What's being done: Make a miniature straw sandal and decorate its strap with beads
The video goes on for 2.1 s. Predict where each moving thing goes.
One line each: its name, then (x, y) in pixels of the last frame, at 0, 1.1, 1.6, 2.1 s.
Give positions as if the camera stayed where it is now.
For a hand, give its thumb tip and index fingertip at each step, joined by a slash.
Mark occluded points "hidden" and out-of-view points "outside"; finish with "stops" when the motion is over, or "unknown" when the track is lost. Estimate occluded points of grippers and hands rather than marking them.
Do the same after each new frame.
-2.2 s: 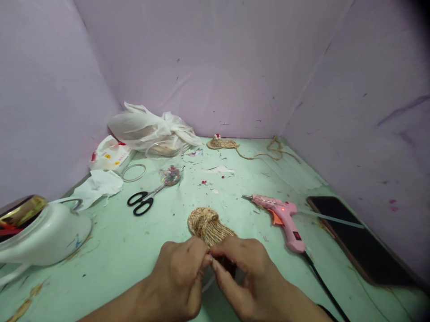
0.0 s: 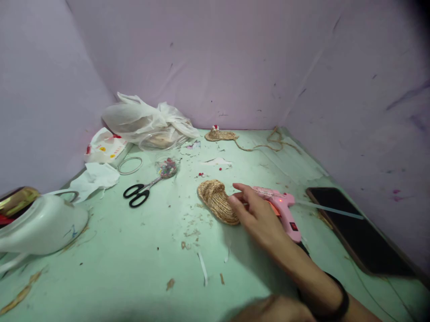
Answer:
miniature woven straw sandal: (219, 202) (213, 194) stops
pink hot glue gun: (279, 202) (279, 202) (277, 195) (244, 163)
large red bead: hidden (185, 167) (190, 178) (194, 188)
left hand: outside (183, 160)/(187, 171) (213, 166)/(219, 172) (197, 189)/(197, 190)
right hand: (231, 198)/(231, 186) (284, 206)/(300, 226) (279, 215)/(282, 220) (231, 185)/(232, 181)

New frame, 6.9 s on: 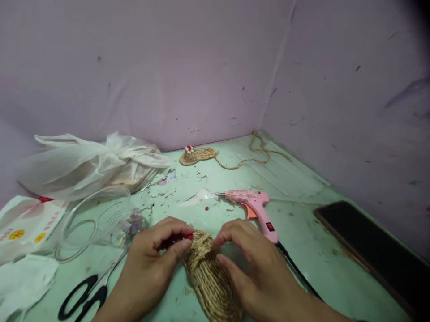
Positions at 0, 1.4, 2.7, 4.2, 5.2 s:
miniature woven straw sandal: (211, 279) (213, 283) (213, 280) (214, 284) (214, 288)
large red bead: (189, 237) hidden (199, 250) (199, 250) (200, 255)
left hand: (190, 238)/(195, 240) (187, 249)/(215, 237) (193, 266)/(201, 260) (194, 250)/(197, 263) (174, 241)/(177, 244)
right hand: (225, 258)/(217, 253) (212, 250)/(208, 251) (202, 248)/(197, 250) (204, 257)/(203, 257) (215, 239)/(215, 239)

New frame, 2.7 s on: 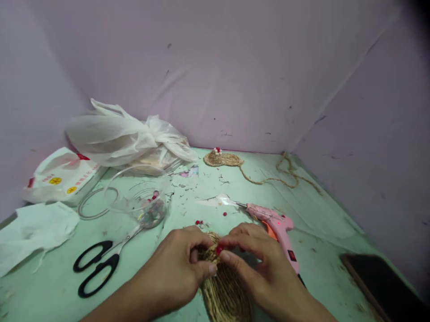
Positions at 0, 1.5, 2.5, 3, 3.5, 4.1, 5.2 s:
left hand: (211, 265)/(218, 262) (218, 250)/(219, 264) (199, 234)/(199, 238) (202, 221)/(190, 239) (241, 273)/(212, 296) (226, 302)/outside (244, 314)/(226, 312)
right hand: (225, 251)/(218, 250) (223, 260)/(225, 260) (239, 246)/(238, 246) (253, 228)/(244, 230) (235, 286)/(226, 305) (261, 250)/(270, 278) (237, 303)/(221, 302)

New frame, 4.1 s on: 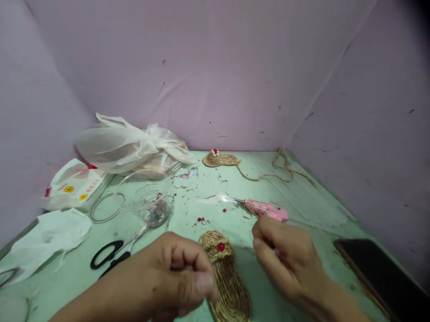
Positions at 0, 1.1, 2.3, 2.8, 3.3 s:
pink hot glue gun: (269, 212) (269, 212) (269, 217) (271, 211) (271, 251)
small red bead: hidden hidden (208, 285) (190, 269) (194, 274)
left hand: (221, 272)/(211, 293) (237, 283)/(225, 286) (214, 300)/(204, 293) (193, 277)/(191, 269) (198, 281)/(195, 277)
right hand: (255, 237)/(263, 260) (233, 279)/(219, 277) (273, 228)/(284, 252) (278, 248)/(276, 250) (287, 312)/(264, 277)

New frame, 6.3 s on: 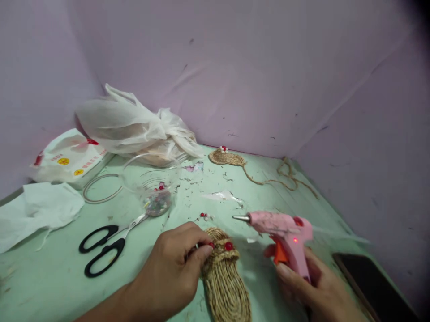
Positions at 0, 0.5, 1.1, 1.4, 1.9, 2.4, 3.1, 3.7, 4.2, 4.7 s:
pink hot glue gun: hidden (248, 214) (247, 214) (247, 215) (248, 214) (249, 214) (284, 225) (289, 265) stops
left hand: (207, 244)/(212, 258) (214, 247)/(215, 262) (208, 249)/(210, 258) (215, 245)/(215, 254) (220, 241)/(222, 253) (219, 239)/(221, 250) (201, 213)/(204, 216) stops

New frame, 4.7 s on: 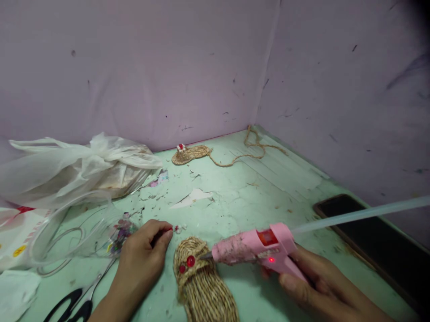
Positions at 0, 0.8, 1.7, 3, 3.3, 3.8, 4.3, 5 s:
miniature woven straw sandal: (203, 286) (203, 286) (197, 292) (199, 277) (199, 276) (199, 277) (199, 277) (190, 292)
pink hot glue gun: (263, 248) (262, 240) (251, 203) stops
large red bead: (191, 260) (191, 260) (190, 260) outside outside outside outside (182, 319)
small red bead: (182, 268) (182, 268) (182, 269) outside outside outside outside outside
small red bead: hidden hidden (180, 244) (167, 318) outside outside outside outside
left hand: (170, 231)/(172, 233) (171, 230)/(172, 232) (183, 244)/(181, 247) outside outside outside outside (159, 307)/outside
right hand: (277, 267)/(252, 240) (277, 261)/(255, 245) (220, 293)/(217, 277) outside/(184, 321) outside outside outside/(190, 313) outside/(197, 301)

